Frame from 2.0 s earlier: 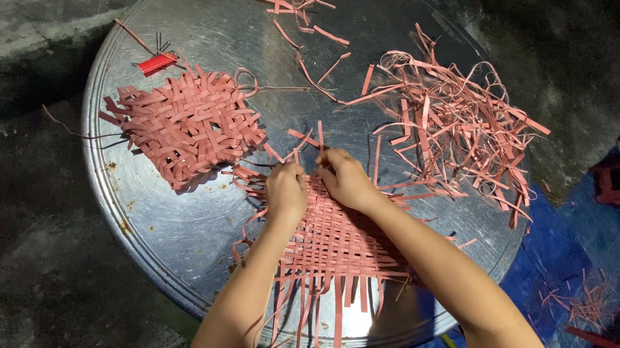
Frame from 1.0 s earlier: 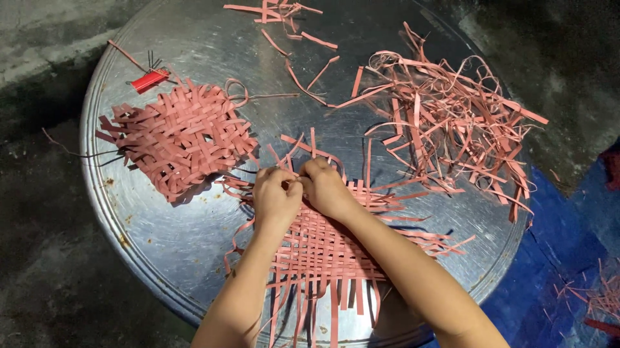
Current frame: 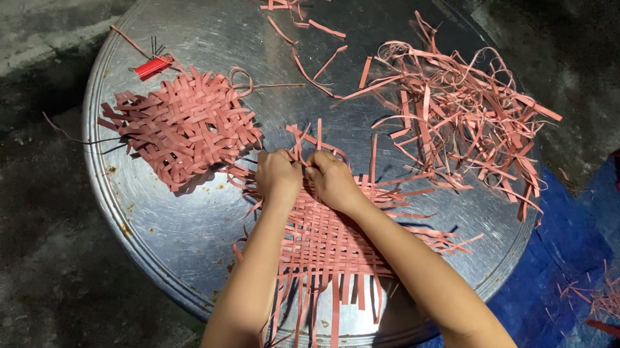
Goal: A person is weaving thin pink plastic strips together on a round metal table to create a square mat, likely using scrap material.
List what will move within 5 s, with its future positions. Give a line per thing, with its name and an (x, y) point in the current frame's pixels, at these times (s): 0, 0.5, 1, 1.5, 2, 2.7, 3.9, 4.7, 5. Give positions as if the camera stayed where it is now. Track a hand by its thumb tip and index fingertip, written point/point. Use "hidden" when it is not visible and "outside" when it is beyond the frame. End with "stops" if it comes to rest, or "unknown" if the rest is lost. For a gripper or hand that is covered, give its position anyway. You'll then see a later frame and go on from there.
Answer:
left hand: (296, 167)/(293, 166) (300, 167)/(297, 164) (300, 169)/(297, 165) (285, 167)/(284, 165) (286, 169)/(280, 166) (286, 166)/(286, 164) (294, 167)/(287, 159) (301, 170)/(299, 167) (322, 195)/(321, 178)

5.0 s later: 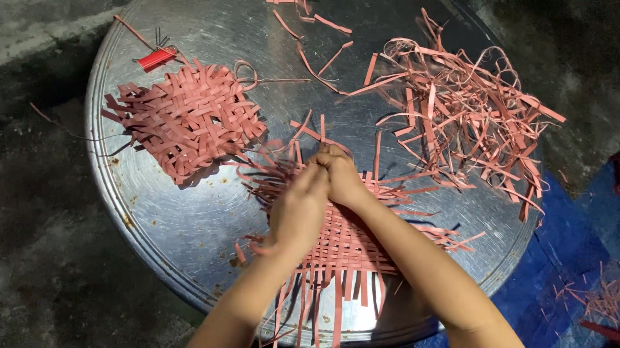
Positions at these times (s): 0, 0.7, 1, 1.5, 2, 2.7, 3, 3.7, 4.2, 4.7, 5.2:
unfinished pink woven mat with long loose ends: (330, 225) (331, 223) (332, 224) (333, 223) (336, 224) (342, 227) (345, 228) (343, 222) (334, 204) (336, 211) (333, 216)
left hand: (327, 190)/(326, 173) (331, 241)/(307, 212) (310, 242)/(312, 212) (309, 246)/(317, 211) (335, 242)/(307, 212) (334, 254)/(318, 222) (337, 291)/(351, 254) (325, 313)/(339, 289) (297, 250)/(315, 233) (330, 193)/(326, 173) (331, 193)/(326, 175)
right hand: (312, 168)/(309, 166) (295, 195)/(280, 174) (291, 193)/(282, 176) (301, 191)/(289, 180) (353, 239)/(363, 196) (372, 205)/(373, 186) (369, 171)/(379, 154) (389, 163)/(386, 168) (406, 176)/(400, 185) (404, 206)/(409, 217) (348, 177)/(348, 163)

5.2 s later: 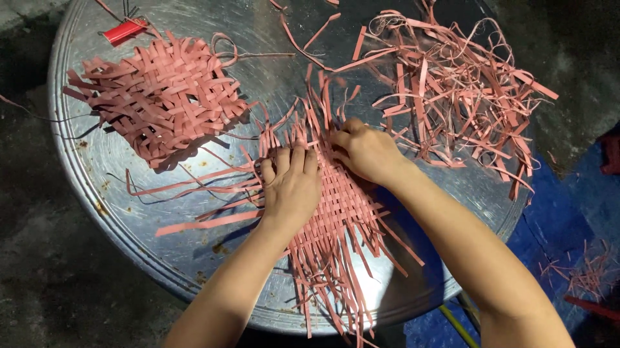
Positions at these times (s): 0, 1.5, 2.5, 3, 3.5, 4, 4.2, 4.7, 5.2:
left hand: (316, 172)/(310, 153) (325, 170)/(312, 147) (324, 170)/(312, 152) (312, 172)/(311, 160) (304, 182)/(288, 162) stops
right hand: (335, 156)/(334, 140) (333, 165)/(333, 135) (335, 165)/(334, 142) (336, 166)/(335, 144) (331, 172)/(330, 150) (329, 176)/(324, 157) (324, 178)/(323, 159) stops

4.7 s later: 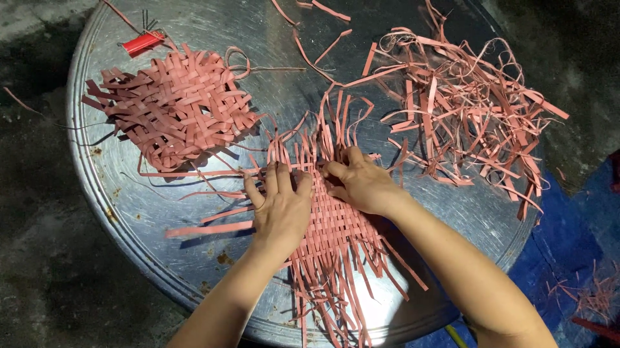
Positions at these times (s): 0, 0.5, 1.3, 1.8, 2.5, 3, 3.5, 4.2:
left hand: (311, 194)/(303, 179) (311, 194)/(300, 176) (309, 193)/(303, 167) (310, 192)/(305, 164) (311, 195)/(308, 167) stops
right hand: (330, 194)/(330, 175) (330, 193)/(330, 171) (330, 192)/(327, 163) stops

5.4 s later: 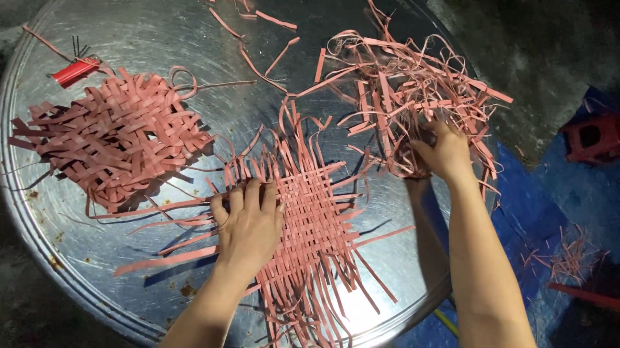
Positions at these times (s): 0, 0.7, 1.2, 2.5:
tangled pile of pink strips: (412, 102) (407, 99) (404, 99) (392, 85)
right hand: (414, 145)/(428, 128) (465, 79)/(464, 86) (419, 100)/(418, 90) (458, 32)/(452, 26)

